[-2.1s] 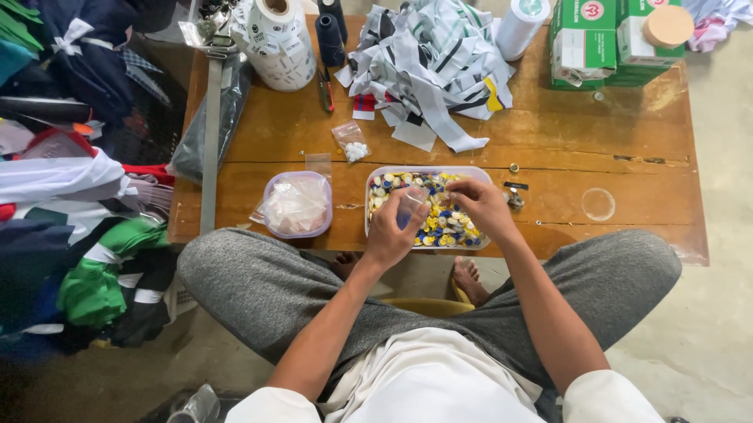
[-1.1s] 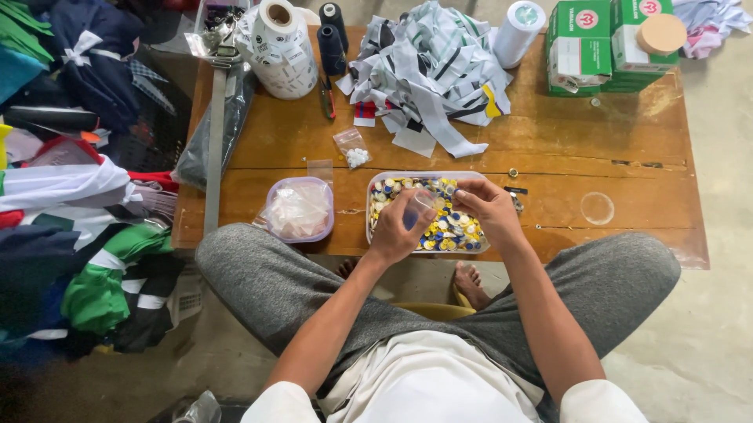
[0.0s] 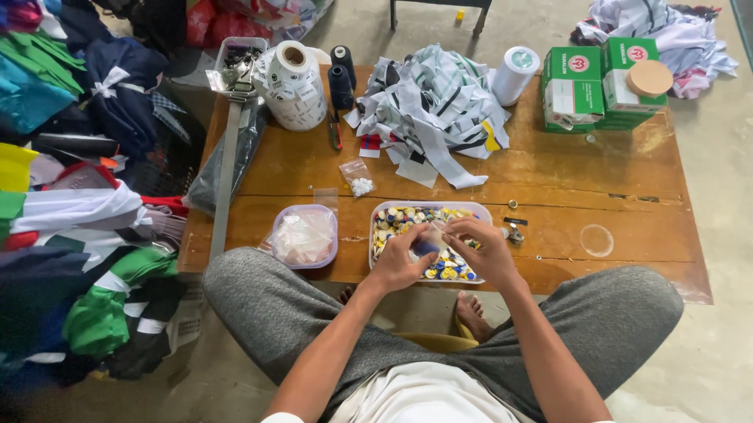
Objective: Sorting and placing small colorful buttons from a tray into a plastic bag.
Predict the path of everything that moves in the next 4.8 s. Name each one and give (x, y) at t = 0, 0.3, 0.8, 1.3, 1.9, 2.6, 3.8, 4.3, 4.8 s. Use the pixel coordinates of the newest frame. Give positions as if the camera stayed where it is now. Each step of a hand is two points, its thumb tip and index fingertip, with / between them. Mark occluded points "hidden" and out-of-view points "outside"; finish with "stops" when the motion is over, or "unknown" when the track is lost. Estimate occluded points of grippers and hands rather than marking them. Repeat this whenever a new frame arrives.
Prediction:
left hand: (442, 255)/(435, 229) (441, 257)/(441, 240) (446, 261)/(443, 247) (449, 263)/(444, 247) (445, 260)/(440, 245) (439, 255)/(439, 243) (444, 265)/(431, 232) (442, 254)/(427, 222) (440, 253)/(426, 228)
right hand: (444, 239)/(442, 233) (447, 238)/(445, 230) (446, 238)/(443, 233) (446, 236)/(445, 231) (449, 237)/(446, 233) (449, 233)/(449, 227) (440, 238)/(444, 240) (434, 240)/(431, 244) (447, 237)/(449, 216)

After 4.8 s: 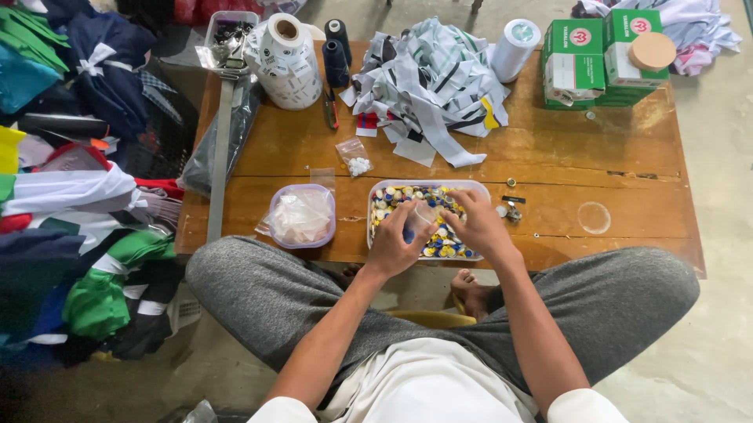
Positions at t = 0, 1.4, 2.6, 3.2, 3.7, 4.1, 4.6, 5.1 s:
small clear plastic bag of blue buttons: (418, 221) (403, 213) (406, 216) (421, 230) (420, 225) stops
left hand: (438, 229)/(423, 205) (423, 214)/(414, 198) (426, 218)/(416, 201) (439, 239)/(429, 213) (435, 233)/(428, 212) (435, 232)/(427, 213) (432, 230)/(426, 211) (431, 227)/(424, 209)
right hand: (445, 215)/(447, 193) (450, 210)/(443, 192) (438, 215)/(433, 207) (435, 220)/(434, 211) (438, 218)/(437, 199) (435, 231)/(430, 210) (444, 205)/(437, 192) (451, 204)/(441, 188)

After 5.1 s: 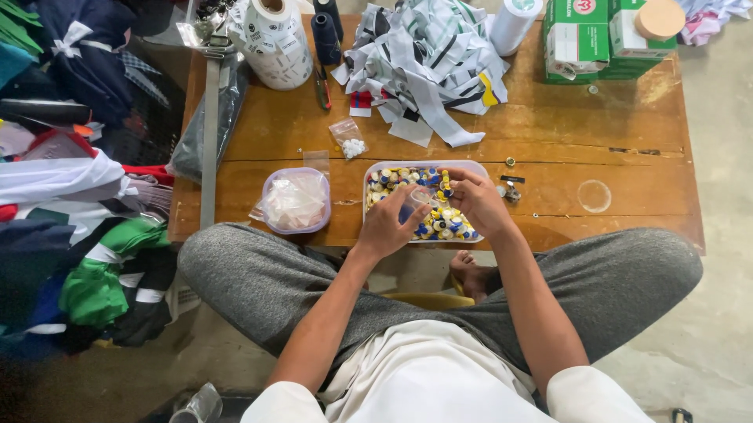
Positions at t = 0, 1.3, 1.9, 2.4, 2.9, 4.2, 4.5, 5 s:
right hand: (449, 184)/(439, 168) (439, 191)/(443, 178) (446, 186)/(442, 179) (433, 221)/(435, 205) (440, 207)/(432, 186) (449, 187)/(445, 170) (449, 187)/(446, 175) (442, 196)/(440, 186)

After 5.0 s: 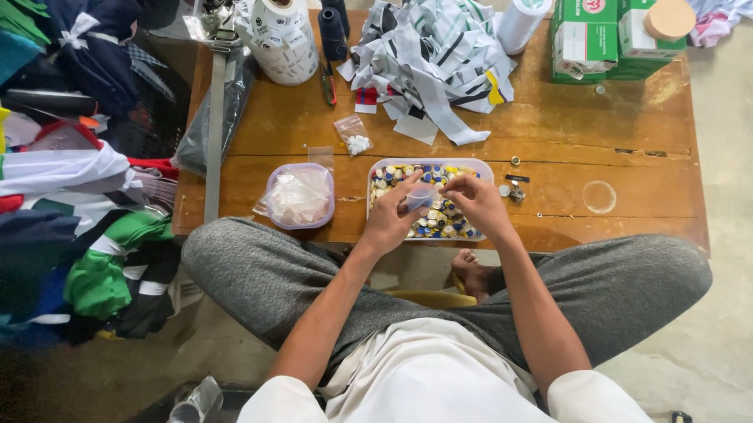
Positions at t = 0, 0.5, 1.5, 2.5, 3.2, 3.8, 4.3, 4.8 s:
small clear plastic bag of blue buttons: (420, 197) (432, 205) (430, 208) (440, 203) stops
left hand: (432, 209)/(432, 182) (436, 224)/(437, 202) (442, 214)/(444, 198) (445, 223)/(443, 199) (447, 230)/(449, 199) (440, 221)/(444, 208) (444, 222)/(445, 207) (447, 227)/(440, 217)

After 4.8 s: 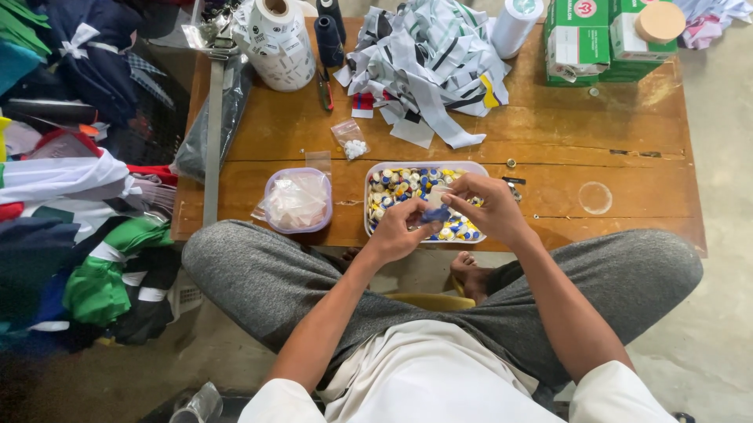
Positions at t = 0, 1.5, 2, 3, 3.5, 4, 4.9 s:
small clear plastic bag of blue buttons: (437, 208) (443, 191) (418, 207) stops
left hand: (442, 229)/(436, 219) (435, 217)/(437, 198) (442, 220)/(428, 191) (441, 211)/(431, 185) (436, 206)/(419, 177) (433, 208)/(417, 178) (435, 208)/(426, 186)
right hand: (445, 201)/(444, 198) (455, 182)/(459, 185) (431, 211)/(427, 205) (427, 213)/(424, 207) (454, 177)/(444, 180) (440, 190)/(436, 183) (449, 196)/(442, 189)

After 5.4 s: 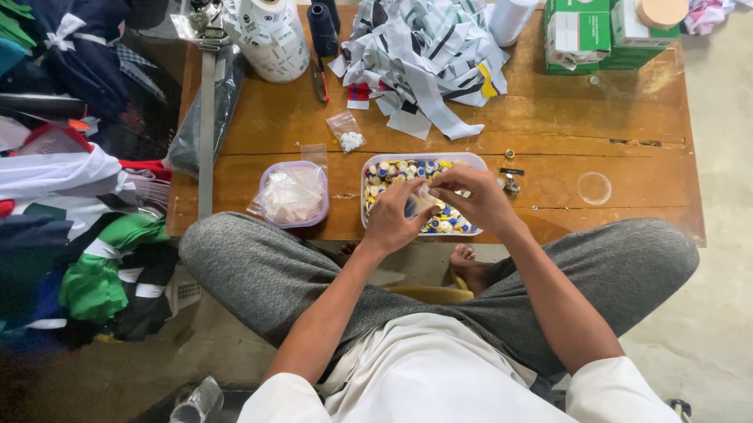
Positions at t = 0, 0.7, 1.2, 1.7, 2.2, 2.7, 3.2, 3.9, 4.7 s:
left hand: (440, 210)/(428, 184) (432, 199)/(423, 182) (429, 199)/(421, 181) (430, 200)/(422, 181) (431, 200)/(422, 181) (432, 200)/(422, 181) (432, 200)/(422, 181) (431, 198)/(422, 179) (440, 211)/(428, 188)
right hand: (434, 192)/(431, 182) (430, 209)/(434, 192) (443, 193)/(436, 175) (461, 181)/(450, 165) (465, 181)/(452, 163) (451, 196)/(442, 185) (445, 195)/(442, 180) (448, 185)/(444, 174) (438, 194)/(436, 181)

